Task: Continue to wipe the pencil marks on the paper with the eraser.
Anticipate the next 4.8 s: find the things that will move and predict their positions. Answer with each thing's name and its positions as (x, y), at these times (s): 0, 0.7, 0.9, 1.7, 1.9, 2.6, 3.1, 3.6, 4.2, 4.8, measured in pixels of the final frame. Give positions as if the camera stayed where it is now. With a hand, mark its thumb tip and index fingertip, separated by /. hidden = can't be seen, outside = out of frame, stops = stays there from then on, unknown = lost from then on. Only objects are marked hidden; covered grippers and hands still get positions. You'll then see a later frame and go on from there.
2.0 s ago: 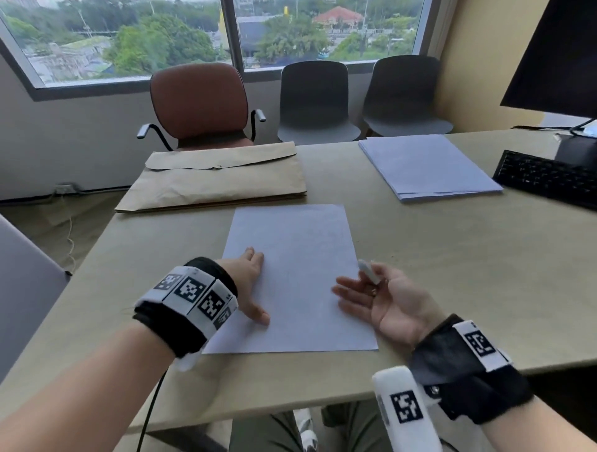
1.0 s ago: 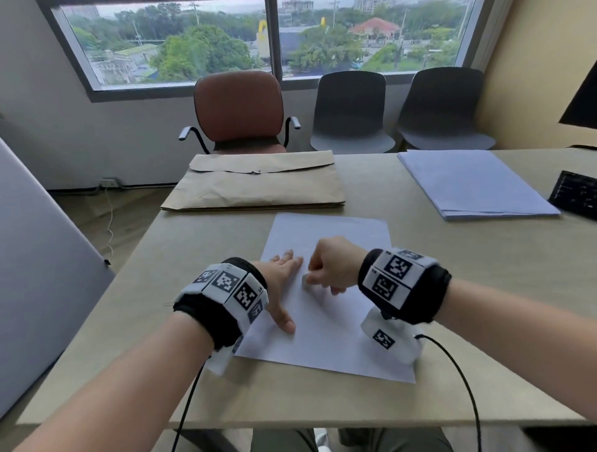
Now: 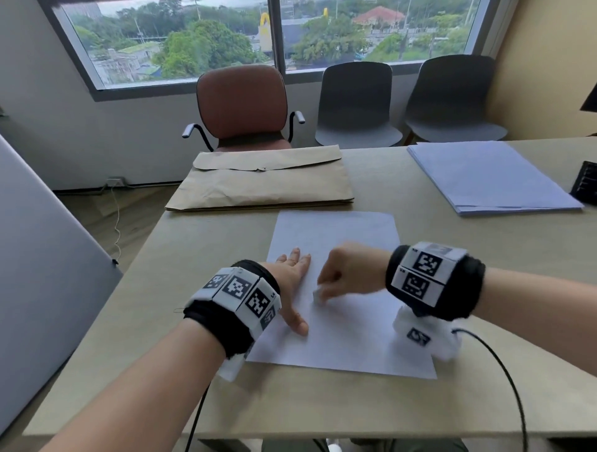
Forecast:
small white eraser: (319, 296) (314, 308) (314, 266) (315, 287) (327, 268) (321, 290) (320, 261) (321, 280) (325, 271) (328, 301)
left hand: (303, 332)/(306, 250) (304, 334)/(306, 250) (304, 334)/(309, 252) (303, 335)/(311, 252) (312, 328)/(316, 255) (318, 323)/(314, 251) (317, 324)/(314, 253) stops
right hand: (316, 291)/(336, 299) (310, 308)/(323, 317) (310, 263)/(320, 270) (314, 282)/(324, 289) (323, 264)/(326, 270) (320, 283)/(339, 290) (317, 255)/(327, 264) (322, 277)/(342, 281) (323, 269)/(337, 278) (327, 299)/(348, 306)

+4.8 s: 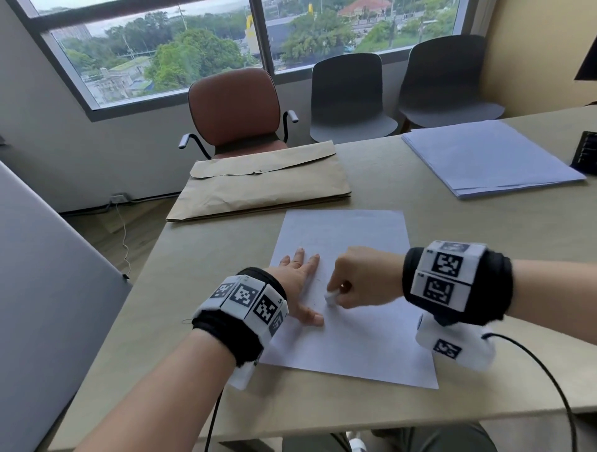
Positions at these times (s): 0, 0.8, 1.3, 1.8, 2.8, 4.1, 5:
small white eraser: (332, 296) (338, 282) (323, 265) (320, 303) (328, 287) (335, 313) (328, 301)
left hand: (321, 323)/(315, 252) (323, 326)/(316, 251) (320, 333)/(309, 249) (320, 336)/(311, 249) (314, 343)/(320, 252) stops
right hand: (331, 295)/(352, 300) (333, 280)/(338, 286) (322, 261)/(340, 266) (319, 297)/(340, 302) (324, 281)/(342, 287) (329, 307)/(349, 316) (326, 291)/(335, 301)

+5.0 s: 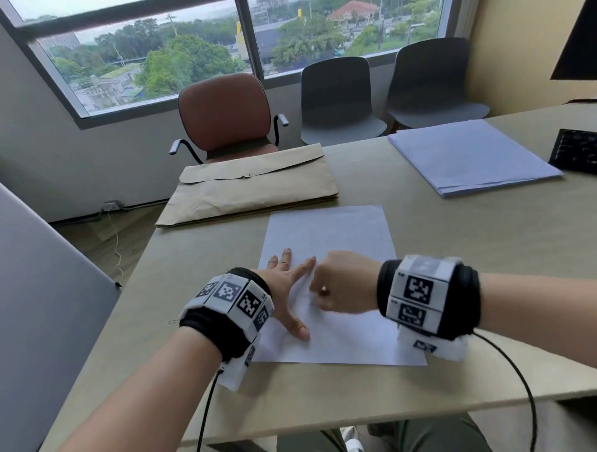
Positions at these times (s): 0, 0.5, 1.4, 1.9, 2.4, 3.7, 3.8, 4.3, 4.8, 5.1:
small white eraser: (315, 300) (325, 283) (321, 318) (329, 306) (332, 285) (326, 316) (323, 279) (323, 300) (370, 238) (288, 321)
left hand: (303, 341)/(313, 257) (314, 340)/(314, 253) (318, 347)/(314, 256) (319, 346)/(313, 256) (319, 346)/(313, 255) (318, 348)/(313, 257) (319, 347)/(313, 257) (319, 347)/(312, 257) (281, 319)/(290, 249) (267, 344)/(283, 265)
right hand: (313, 291)/(323, 300) (321, 276)/(340, 281) (323, 310)/(336, 317) (326, 297)/(344, 305) (325, 278)/(349, 288) (322, 311)/(338, 322) (319, 277)/(335, 282) (318, 293)/(338, 305) (370, 227)/(356, 245) (288, 307)/(274, 328)

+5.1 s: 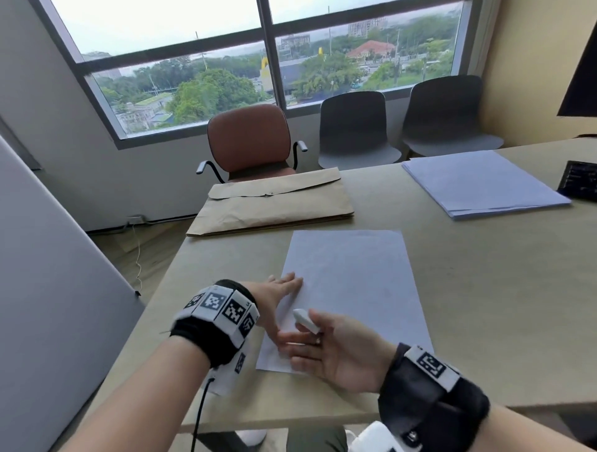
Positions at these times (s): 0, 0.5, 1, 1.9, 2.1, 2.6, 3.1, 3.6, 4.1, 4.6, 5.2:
small white eraser: (306, 321) (300, 298) (331, 257) (315, 308) (311, 301) (311, 302) (312, 303) (312, 303) (312, 316) (318, 306) (321, 322)
left hand: (284, 346)/(301, 274) (285, 348)/(297, 271) (292, 348)/(302, 274) (316, 348)/(311, 271) (315, 351)/(306, 272) (314, 352)/(305, 273) stops
right hand: (306, 309)/(294, 325) (304, 288)/(290, 296) (329, 249)/(325, 261) (317, 292)/(327, 289) (315, 292)/(326, 288) (324, 292)/(335, 284) (316, 291)/(326, 286) (312, 299)/(329, 306) (310, 306)/(323, 315) (314, 299)/(335, 304) (320, 314)/(342, 318)

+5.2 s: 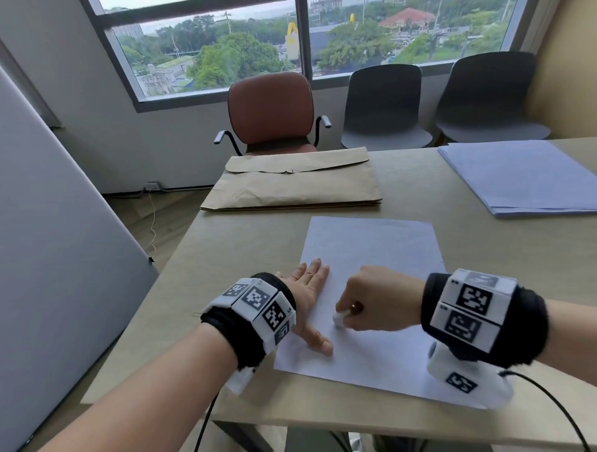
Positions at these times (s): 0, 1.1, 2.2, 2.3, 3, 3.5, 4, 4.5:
small white eraser: (340, 319) (332, 312) (328, 283) (326, 297) (333, 278) (324, 275) (321, 298) (312, 318)
left hand: (328, 352)/(326, 264) (329, 352)/(326, 264) (328, 352)/(325, 263) (327, 352)/(326, 263) (328, 352)/(326, 263) (310, 341)/(324, 256) stops
right hand: (339, 310)/(365, 318) (334, 307)/(356, 318) (325, 279)/(335, 284) (324, 292)/(333, 298) (329, 272)/(340, 282) (322, 273)/(340, 283) (317, 294)/(326, 302) (315, 313)/(331, 325)

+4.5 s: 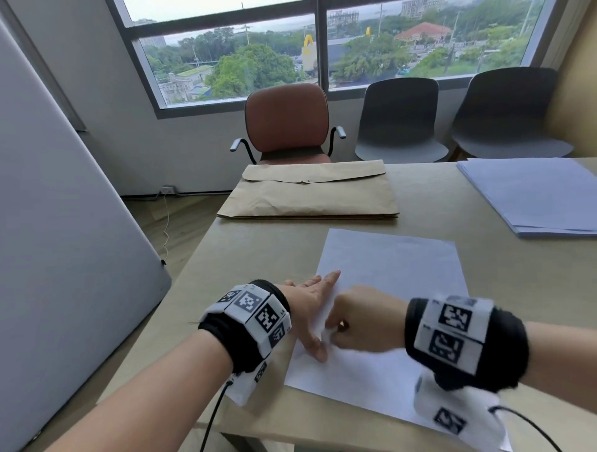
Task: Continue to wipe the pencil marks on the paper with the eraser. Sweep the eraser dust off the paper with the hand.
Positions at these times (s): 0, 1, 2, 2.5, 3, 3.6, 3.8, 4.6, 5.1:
small white eraser: (328, 334) (332, 315) (346, 321) (366, 291) (345, 315) (346, 321) (346, 297) (340, 322) (325, 315)
left hand: (325, 357)/(337, 266) (321, 367)/(337, 269) (318, 369)/(337, 271) (321, 367)/(339, 270) (320, 369)/(339, 271) (322, 367)/(339, 269) (322, 368)/(338, 270) (301, 357)/(322, 278) (298, 357)/(319, 264)
right hand: (331, 329)/(348, 342) (330, 306)/(326, 304) (345, 309)/(362, 327) (361, 282)/(384, 295) (342, 308)/(354, 322) (343, 311)/(371, 323) (349, 291)/(363, 305) (340, 312)/(326, 328) (328, 308)/(318, 316)

